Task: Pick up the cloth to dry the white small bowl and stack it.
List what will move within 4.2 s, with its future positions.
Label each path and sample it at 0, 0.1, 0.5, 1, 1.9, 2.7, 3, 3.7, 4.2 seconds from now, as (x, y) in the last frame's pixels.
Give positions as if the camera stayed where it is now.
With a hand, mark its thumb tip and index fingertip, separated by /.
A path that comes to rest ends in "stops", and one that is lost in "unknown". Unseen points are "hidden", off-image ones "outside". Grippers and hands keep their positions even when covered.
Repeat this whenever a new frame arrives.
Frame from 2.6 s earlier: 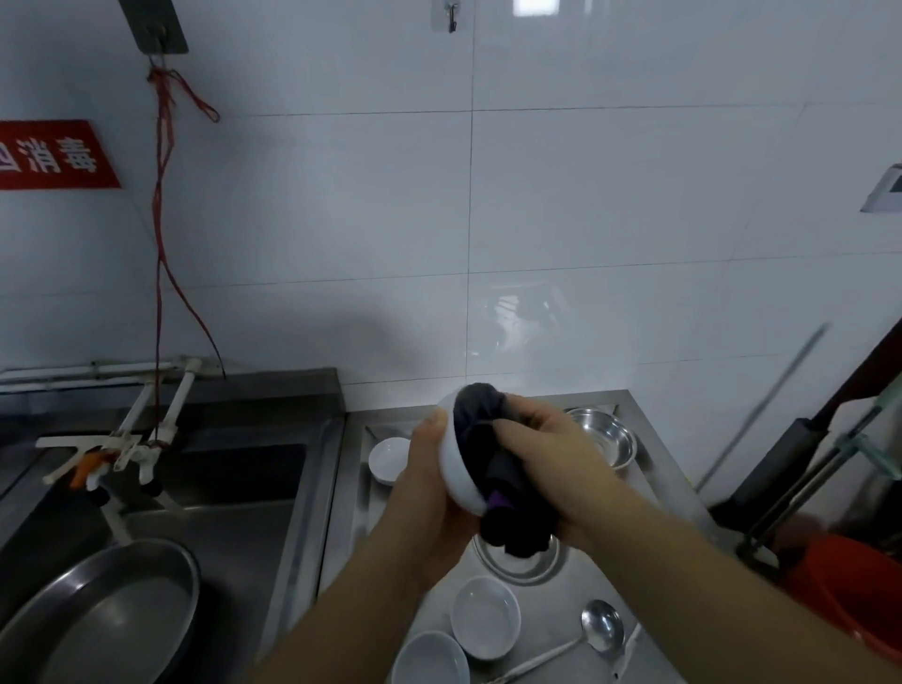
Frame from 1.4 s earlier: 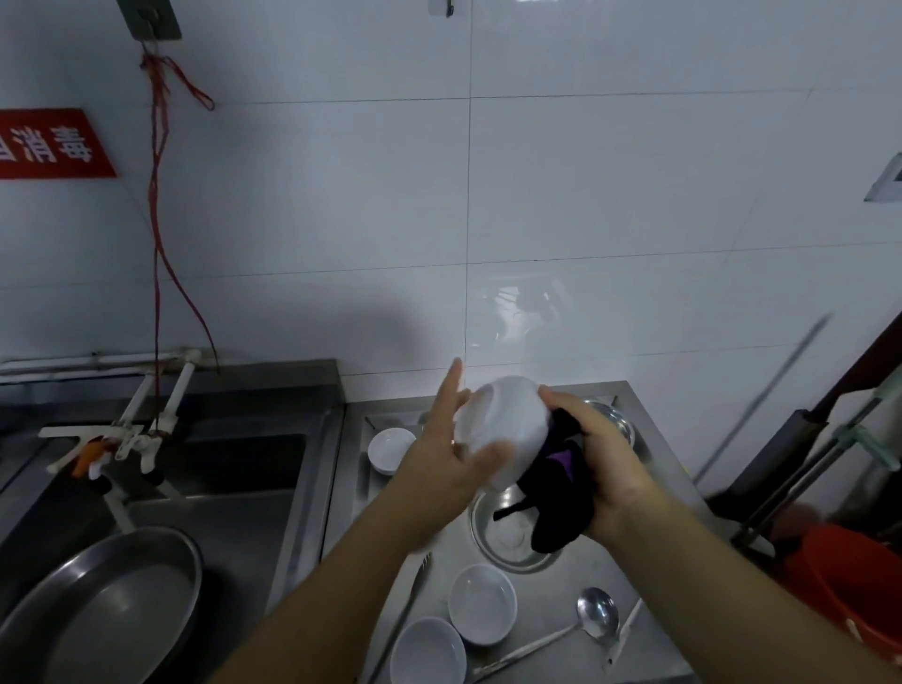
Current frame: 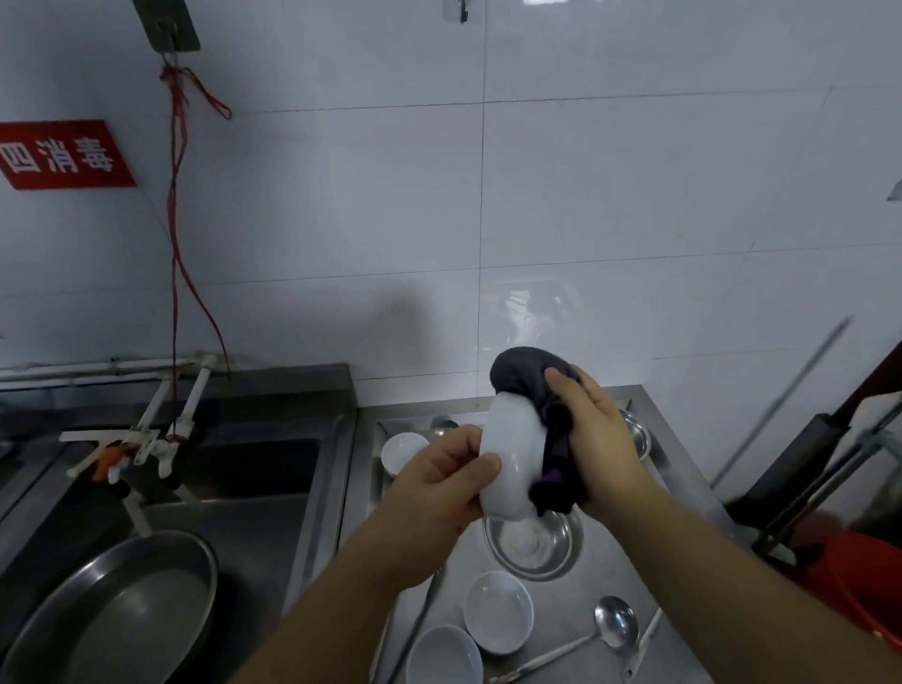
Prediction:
dark cloth with purple trim: (547, 416) (553, 425) (566, 459) (574, 450) (591, 445) (568, 463) (594, 495) (690, 561) (703, 515)
small white bowl: (512, 456) (511, 449) (517, 450) (524, 427) (534, 423) (522, 434) (542, 449) (633, 516) (656, 494)
left hand: (497, 452)/(516, 443) (490, 450)/(515, 436) (494, 445)/(514, 414) (504, 434)/(521, 411) (526, 436)/(537, 412) (531, 481)/(537, 481) (558, 497)/(558, 496) (592, 517)/(599, 514) (618, 507)/(616, 507)
right hand: (545, 371)/(530, 365) (552, 374)/(525, 375) (548, 387)/(519, 401) (562, 391)/(540, 393) (572, 395)/(573, 397) (563, 405)/(564, 401) (571, 442)/(586, 435) (671, 523)/(673, 519) (686, 498)/(687, 489)

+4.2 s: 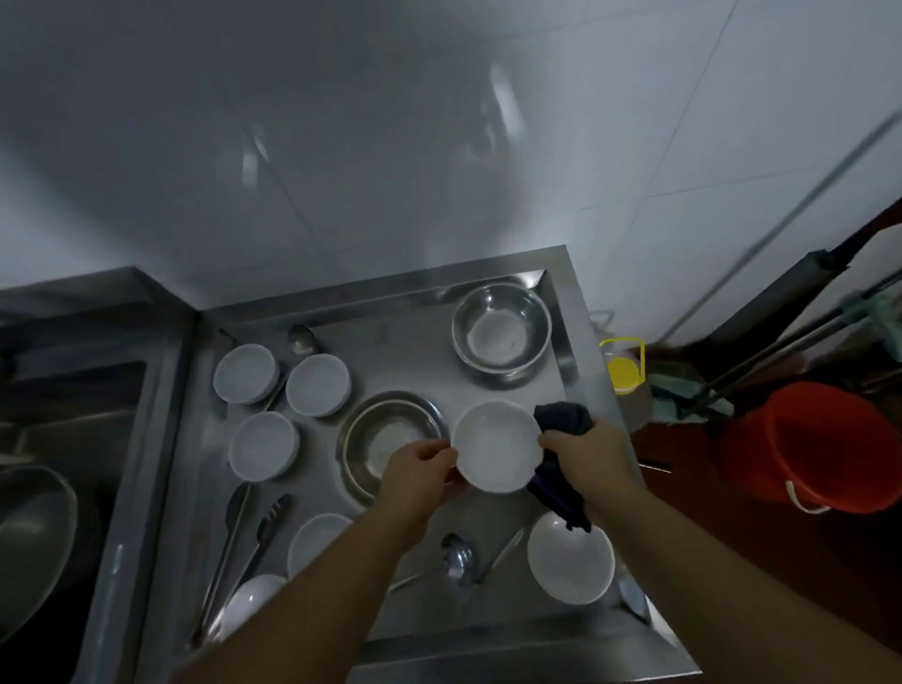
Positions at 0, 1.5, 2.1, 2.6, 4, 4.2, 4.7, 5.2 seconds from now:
dark cloth with purple trim: (560, 465) (596, 498) (621, 566) (428, 522) outside outside outside outside
small white bowl: (498, 446) (509, 422) stops
small white bowl: (571, 558) (571, 558) (564, 546) (390, 521) outside outside outside outside
left hand: (456, 456)/(459, 450) (541, 537)/(532, 527) (531, 550)/(529, 543) (381, 532)/(403, 506) outside outside outside outside
right hand: (542, 444)/(549, 429) (576, 489)/(590, 475) (601, 538)/(612, 517) (413, 529)/(416, 468) outside outside outside outside

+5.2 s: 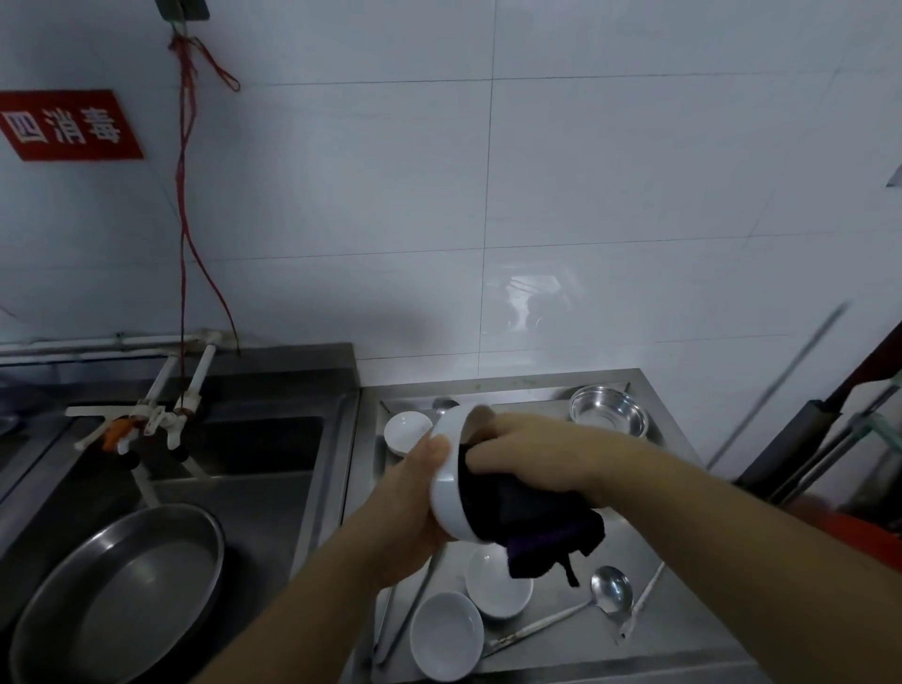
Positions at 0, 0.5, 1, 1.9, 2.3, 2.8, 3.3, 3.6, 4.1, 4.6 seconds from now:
dark cloth with purple trim: (528, 519) (495, 459) (544, 484) (529, 457) (543, 457) (500, 411) (549, 408) (554, 411) (566, 432) (572, 423)
small white bowl: (457, 472) (462, 441) (481, 447) (485, 387) (453, 395) (486, 458) (504, 408) (511, 412) (533, 401) (536, 397)
left hand: (454, 430)/(496, 431) (455, 408)/(487, 419) (494, 425)/(498, 411) (447, 414)/(472, 406) (428, 385)/(432, 371) (490, 420)/(509, 393) (482, 397)/(502, 380) (486, 391)/(513, 371) (524, 444)/(537, 417) (526, 456)/(545, 417)
right hand: (463, 460)/(460, 471) (474, 417)/(454, 401) (502, 424)/(493, 439) (528, 366)/(489, 381) (548, 389)/(539, 397) (494, 405)/(481, 372) (544, 346)/(511, 362) (531, 351)/(523, 369) (549, 370)/(533, 384) (553, 368)/(535, 378)

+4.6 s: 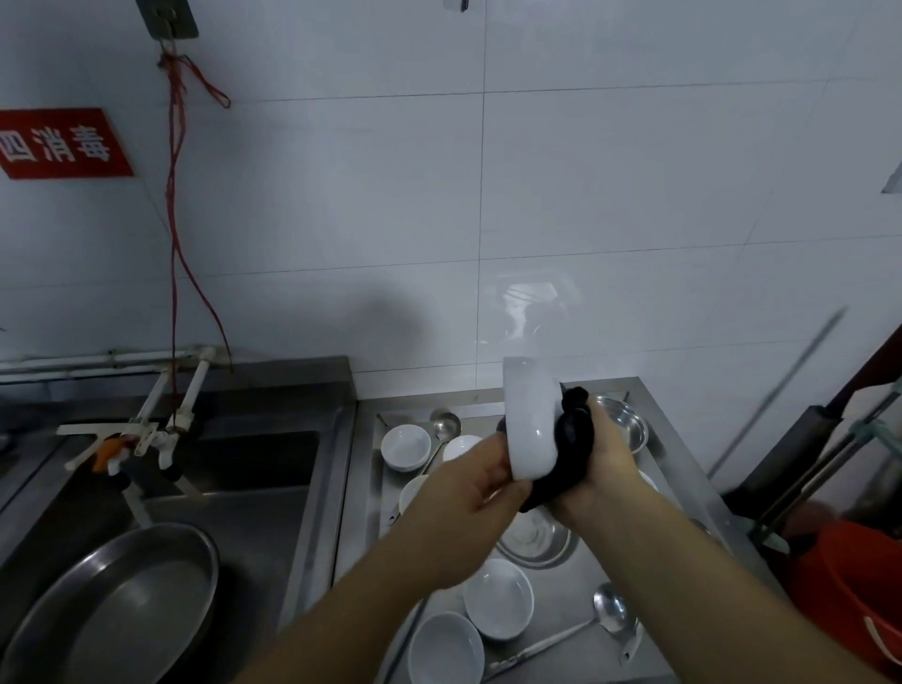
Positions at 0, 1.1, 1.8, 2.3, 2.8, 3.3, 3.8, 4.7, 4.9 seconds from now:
dark cloth with purple trim: (569, 444) (581, 464) (637, 503) (696, 522) (731, 508) (687, 475) (668, 484) (647, 479) (606, 503)
small white bowl: (531, 417) (524, 408) (589, 436) (637, 478) (670, 490) (641, 479) (630, 484) stops
left hand: (522, 481)/(541, 439) (532, 463)/(530, 458) (536, 430)/(546, 420) (598, 469)/(602, 456) (648, 487)/(638, 476) (617, 485)/(614, 481) (611, 483)/(611, 462) (575, 525)/(565, 520) (525, 564)/(512, 556)
right hand: (548, 388)/(530, 397) (571, 386)/(566, 395) (632, 428)/(625, 435) (679, 479)/(684, 478) (709, 484)/(714, 476) (674, 466)/(682, 460) (658, 478)/(666, 474) (645, 484)/(644, 469) (605, 512)/(609, 501)

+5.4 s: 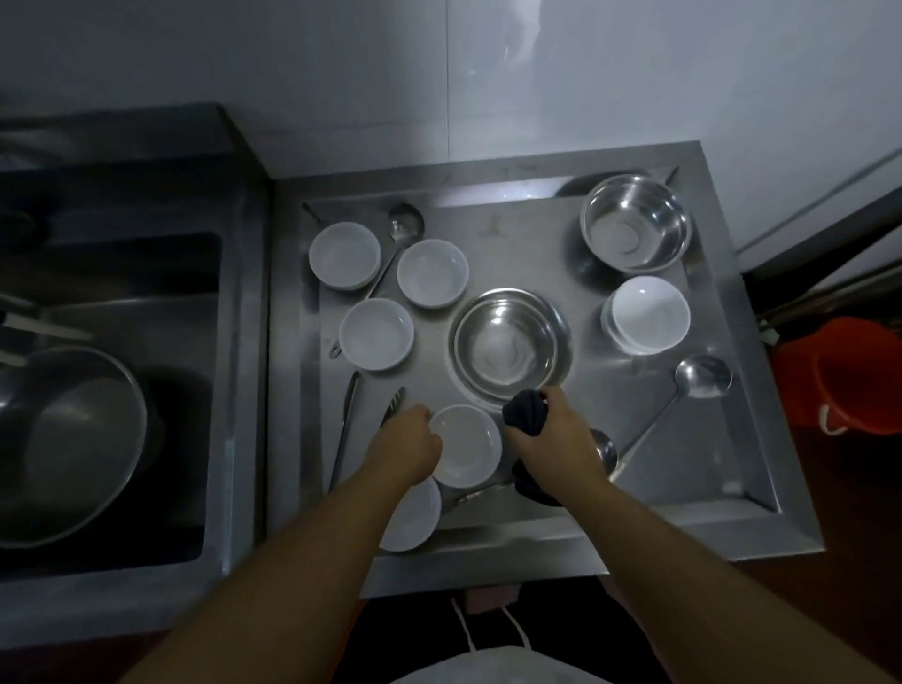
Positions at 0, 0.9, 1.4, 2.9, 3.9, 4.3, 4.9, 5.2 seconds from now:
dark cloth with purple trim: (526, 430) (585, 394) (679, 399) hidden outside (556, 418) (694, 437) (614, 558)
small white bowl: (462, 446) (499, 375) (564, 407) (411, 387) (475, 425) (447, 417) (460, 456) (442, 413)
left hand: (432, 433)/(429, 428) (483, 397)/(481, 394) (594, 390)/(593, 378) unknown
right hand: (507, 426)/(529, 411) (582, 373)/(585, 333) (667, 394)/(679, 332) unknown

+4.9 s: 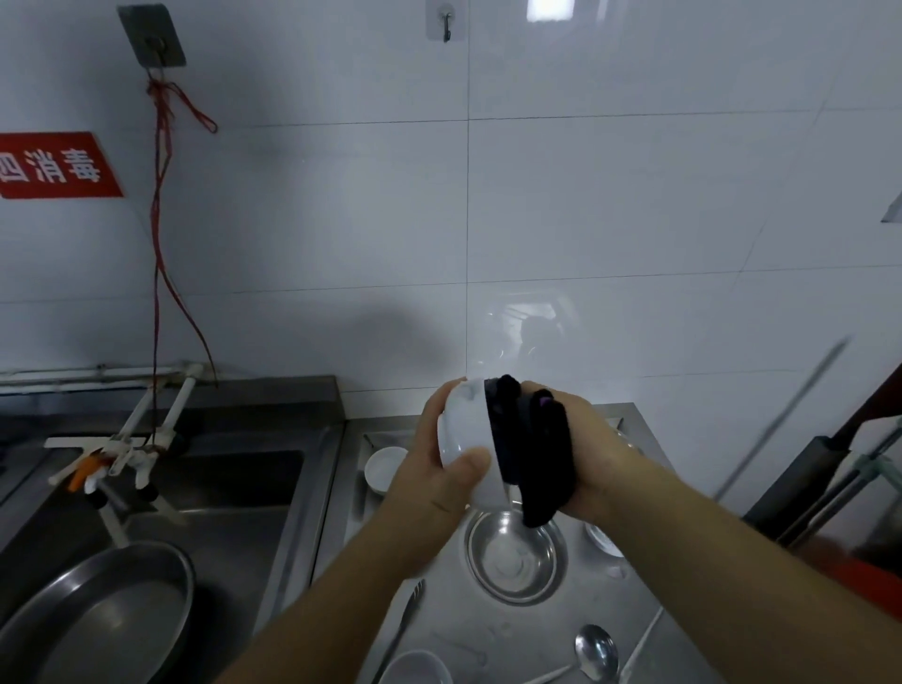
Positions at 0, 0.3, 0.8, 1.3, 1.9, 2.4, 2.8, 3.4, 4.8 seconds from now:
dark cloth with purple trim: (533, 446) (522, 498) (543, 493) (540, 479) (480, 404) (510, 381) (522, 412) (534, 423) (546, 439)
small white bowl: (472, 443) (468, 427) (486, 445) (481, 407) (458, 458) (481, 429) (482, 420) (497, 405) (501, 395)
left hand: (501, 446)/(473, 386) (494, 442)/(467, 370) (507, 488)/(479, 378) (433, 419)/(459, 410) (465, 428)/(476, 412) (468, 439)/(483, 421) (470, 417)/(486, 386) (486, 447)/(496, 409) (502, 455)/(500, 446)
right hand: (500, 401)/(478, 412) (481, 418)/(457, 419) (498, 404)/(471, 424) (532, 390)/(495, 401) (477, 403)/(465, 349) (509, 341)/(490, 333) (517, 359)/(490, 363) (517, 361)/(498, 380) (531, 395)/(505, 401)

